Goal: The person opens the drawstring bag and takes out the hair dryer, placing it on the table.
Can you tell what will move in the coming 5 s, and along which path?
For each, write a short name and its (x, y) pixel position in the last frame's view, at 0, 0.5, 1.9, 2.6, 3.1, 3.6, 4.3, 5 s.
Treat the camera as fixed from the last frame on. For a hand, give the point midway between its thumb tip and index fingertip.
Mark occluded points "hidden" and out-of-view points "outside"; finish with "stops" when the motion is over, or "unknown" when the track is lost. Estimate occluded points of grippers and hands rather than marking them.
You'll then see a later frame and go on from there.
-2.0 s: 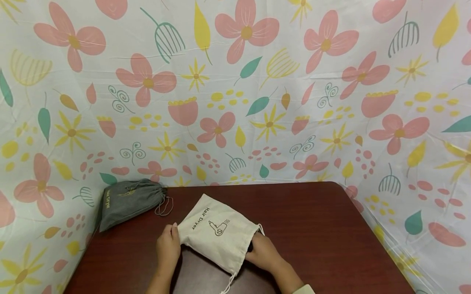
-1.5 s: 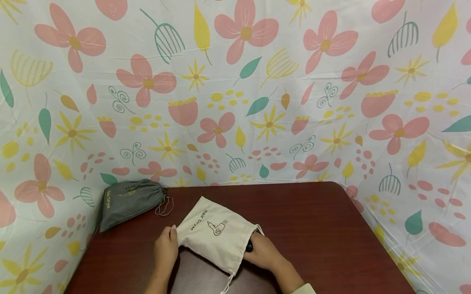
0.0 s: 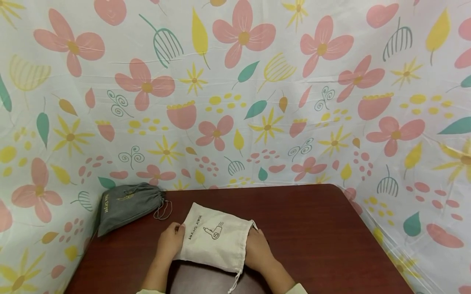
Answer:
cream drawstring bag: (213, 237) (212, 239) (207, 238) (205, 238) (203, 238) (201, 238) stops
left hand: (190, 226) (190, 228) (181, 226) (177, 227) (175, 228) (173, 228) stops
right hand: (242, 242) (242, 246) (251, 240) (255, 240) (257, 240) stops

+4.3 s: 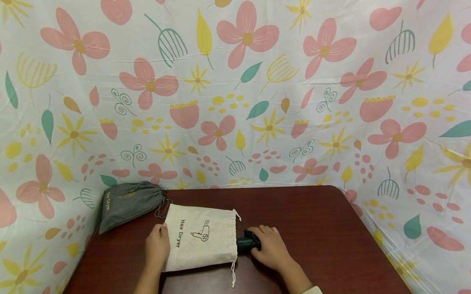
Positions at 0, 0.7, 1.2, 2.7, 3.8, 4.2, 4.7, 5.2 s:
cream drawstring bag: (200, 237) (199, 237) (198, 237) (194, 237) (188, 240) stops
dark teal hair dryer: (243, 243) (242, 242) (242, 242) (240, 238) (239, 236) (239, 236) (240, 234) (242, 231)
left hand: (172, 226) (171, 226) (169, 226) (164, 227) (158, 230) (157, 231) stops
right hand: (258, 239) (260, 239) (261, 238) (263, 237) (265, 238) (266, 237) (267, 237) (270, 234)

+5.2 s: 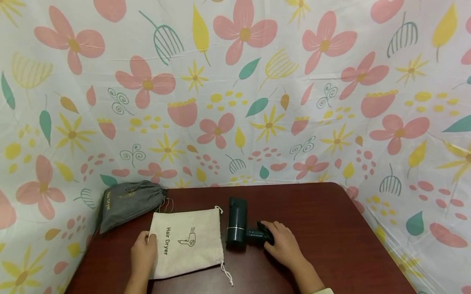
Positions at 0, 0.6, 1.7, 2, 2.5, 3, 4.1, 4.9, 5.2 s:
cream drawstring bag: (186, 242) (181, 242) (170, 249) (166, 250) (162, 252) (160, 252) (158, 252) (151, 253) (148, 253)
dark teal hair dryer: (243, 229) (249, 221) (264, 211) (268, 210) (274, 208) (280, 207) (287, 205) stops
left hand: (158, 234) (152, 235) (138, 240) (135, 242) (129, 245) (125, 246) (150, 246) (149, 249) (147, 250)
right hand: (271, 232) (275, 229) (287, 224) (290, 223) (296, 222) (302, 221) (308, 220) stops

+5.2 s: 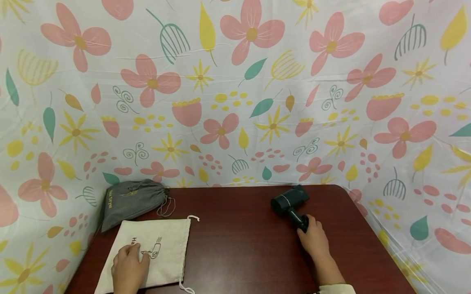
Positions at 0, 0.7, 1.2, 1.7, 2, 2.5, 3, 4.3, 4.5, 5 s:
cream drawstring bag: (149, 252) (146, 254) (143, 255) (138, 257) (136, 259) (131, 261) stops
dark teal hair dryer: (291, 206) (291, 205) (291, 203) (290, 201) (289, 199) stops
left hand: (149, 250) (146, 250) (143, 251) (137, 253) (135, 254) (130, 255) (127, 255) (132, 232) (135, 228) (141, 220)
right hand: (311, 222) (307, 220) (307, 218) (304, 214) (303, 212) stops

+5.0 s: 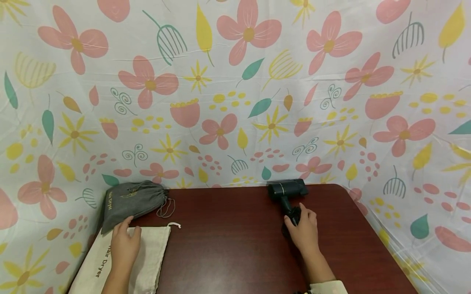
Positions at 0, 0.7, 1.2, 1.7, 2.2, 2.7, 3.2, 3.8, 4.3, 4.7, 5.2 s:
gray drawstring bag: (132, 203) (132, 203) (132, 203) (132, 203) (133, 204) (133, 203) (133, 203) (135, 203) (140, 203) (143, 203) (147, 203)
left hand: (141, 221) (147, 209) (152, 203) (154, 202) (153, 201) (154, 200) (154, 200) (154, 199) (158, 200) (161, 201) (165, 202)
right hand: (302, 210) (298, 213) (294, 215) stops

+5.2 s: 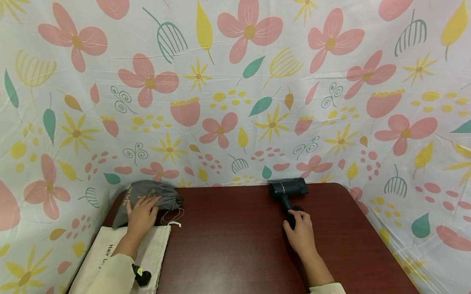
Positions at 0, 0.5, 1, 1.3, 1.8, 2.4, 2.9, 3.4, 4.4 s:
gray drawstring bag: (147, 202) (152, 202) (157, 203) (160, 203) (166, 204) (172, 204) (177, 204) (182, 205) (188, 207)
left hand: (166, 201) (170, 201) (175, 202) unknown
right hand: (295, 215) (295, 216) (294, 216) (294, 215) (292, 216) (286, 216) (280, 218) (275, 220) (265, 222)

